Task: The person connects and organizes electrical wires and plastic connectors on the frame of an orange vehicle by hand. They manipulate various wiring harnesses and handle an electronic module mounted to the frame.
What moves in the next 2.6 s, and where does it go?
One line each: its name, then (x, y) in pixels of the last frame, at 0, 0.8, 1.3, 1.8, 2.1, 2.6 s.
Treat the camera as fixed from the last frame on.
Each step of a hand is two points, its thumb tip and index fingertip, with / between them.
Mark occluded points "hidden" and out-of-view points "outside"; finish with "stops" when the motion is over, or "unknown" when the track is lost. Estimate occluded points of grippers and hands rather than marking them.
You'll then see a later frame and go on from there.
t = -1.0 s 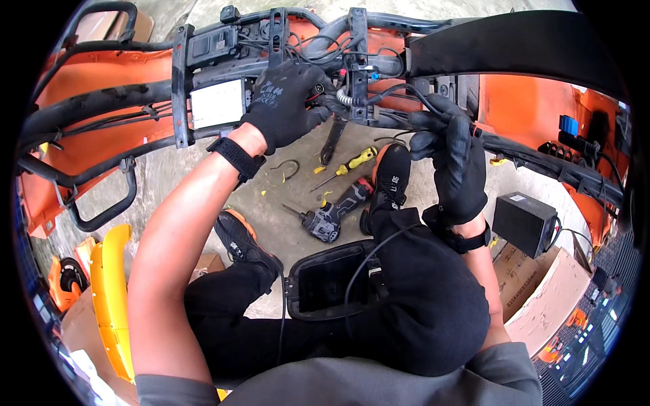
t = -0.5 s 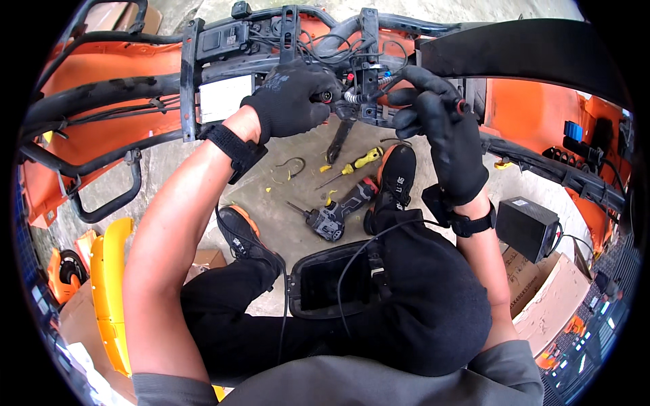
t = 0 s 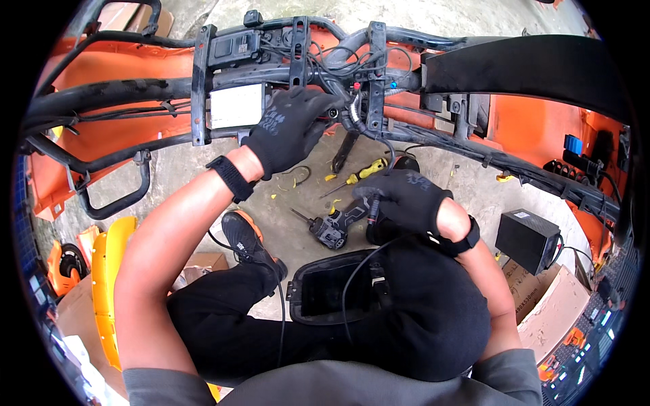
left hand: (319, 124)/(340, 103) (303, 154)/(333, 127) (305, 154)/(334, 130) (311, 149)/(339, 126) stops
right hand: (377, 204)/(358, 190) (361, 202)/(346, 174) (363, 196)/(348, 170) (359, 190)/(346, 166) (356, 183)/(343, 166) (358, 173)/(346, 162)

